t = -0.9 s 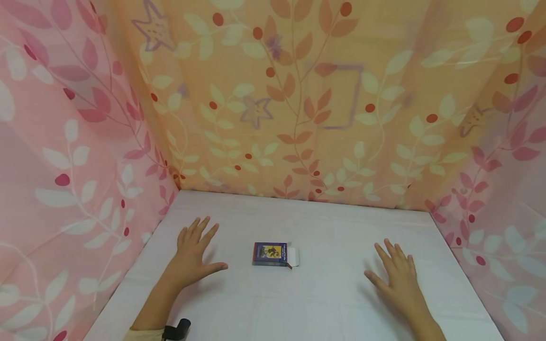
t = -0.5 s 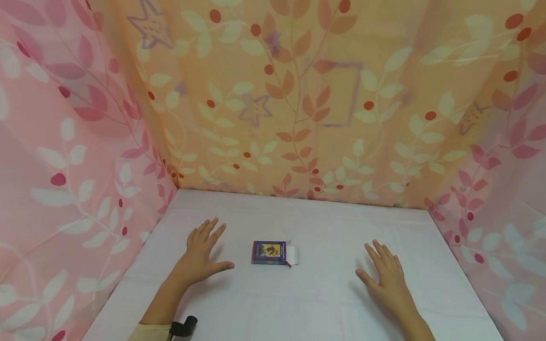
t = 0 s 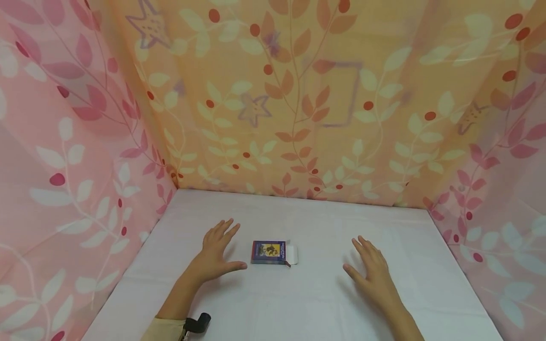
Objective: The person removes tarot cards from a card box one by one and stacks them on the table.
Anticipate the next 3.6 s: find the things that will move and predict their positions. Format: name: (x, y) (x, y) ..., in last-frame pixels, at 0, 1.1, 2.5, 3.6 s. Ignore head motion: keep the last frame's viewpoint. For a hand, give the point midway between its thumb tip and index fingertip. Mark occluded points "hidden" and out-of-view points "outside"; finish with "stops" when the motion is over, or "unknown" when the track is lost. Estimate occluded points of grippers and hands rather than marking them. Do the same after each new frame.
left hand: (242, 246) (262, 249) (264, 252) (262, 258)
right hand: (349, 255) (327, 246) (301, 240) (292, 254)

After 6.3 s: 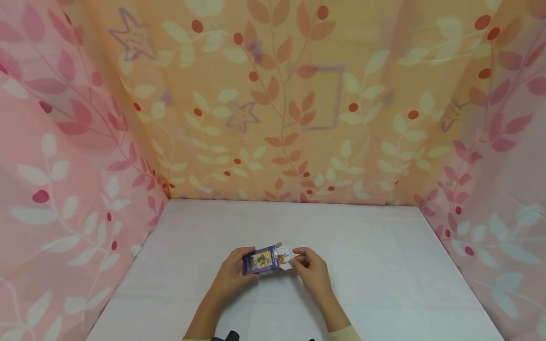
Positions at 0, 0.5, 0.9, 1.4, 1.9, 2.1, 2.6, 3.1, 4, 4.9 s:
white tarot card with orange figure: (284, 256) (287, 253) (290, 249) (299, 245) (307, 243) (310, 244) (313, 245) (311, 246) stops
right hand: (291, 258) (299, 252) (305, 243) (312, 237) (318, 231) (320, 230) (318, 229) (314, 231) (309, 233) (308, 233)

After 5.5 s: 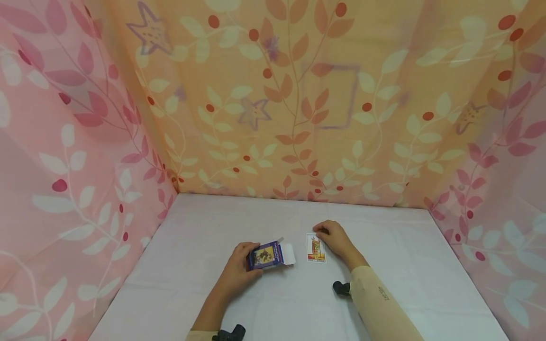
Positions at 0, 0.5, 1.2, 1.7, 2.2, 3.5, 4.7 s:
right hand: (315, 233) (317, 232) (316, 239) (310, 246) (301, 254) (289, 264) (290, 267)

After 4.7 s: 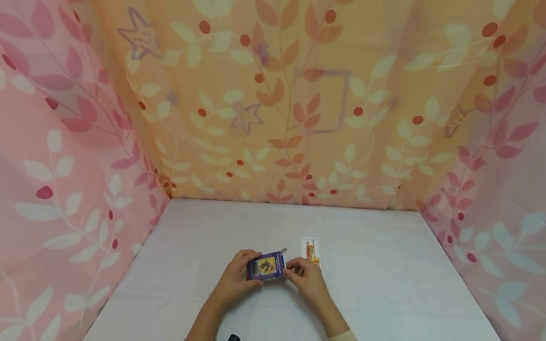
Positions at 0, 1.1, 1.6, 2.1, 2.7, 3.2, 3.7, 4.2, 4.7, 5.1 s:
blue tarot card with yellow moon: hidden (284, 261) (286, 259) (288, 257) (295, 253) (297, 249) (304, 245) (309, 246) stops
right hand: (283, 271) (288, 267) (294, 263) (300, 258) (311, 251) (314, 244) (318, 234) (318, 230) (316, 232) (314, 232)

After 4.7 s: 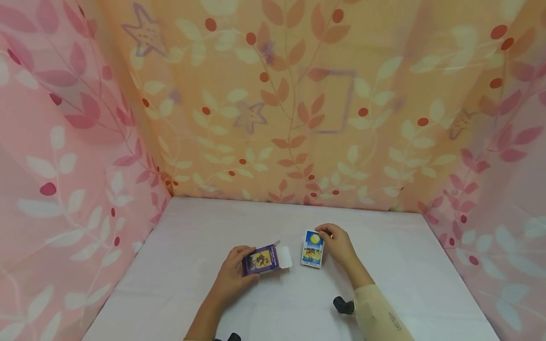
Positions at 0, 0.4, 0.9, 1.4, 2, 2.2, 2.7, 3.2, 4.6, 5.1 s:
right hand: (318, 232) (316, 233) (315, 235) (314, 236) (314, 237) (313, 237) (315, 235) (318, 234) (296, 255) (288, 261)

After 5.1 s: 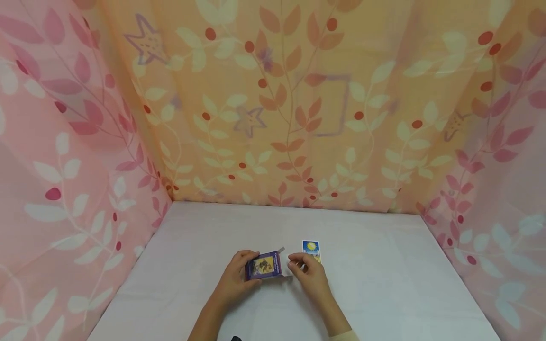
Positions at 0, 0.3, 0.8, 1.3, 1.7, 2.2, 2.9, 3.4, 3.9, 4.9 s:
tarot card with dark patterned back: hidden hidden hidden hidden (282, 265) (283, 265) (283, 265) (283, 264) (285, 261) (289, 255)
right hand: (288, 263) (284, 267) (283, 269) (282, 269) (283, 269) (285, 267) (285, 269) (285, 266) (291, 261) (301, 252)

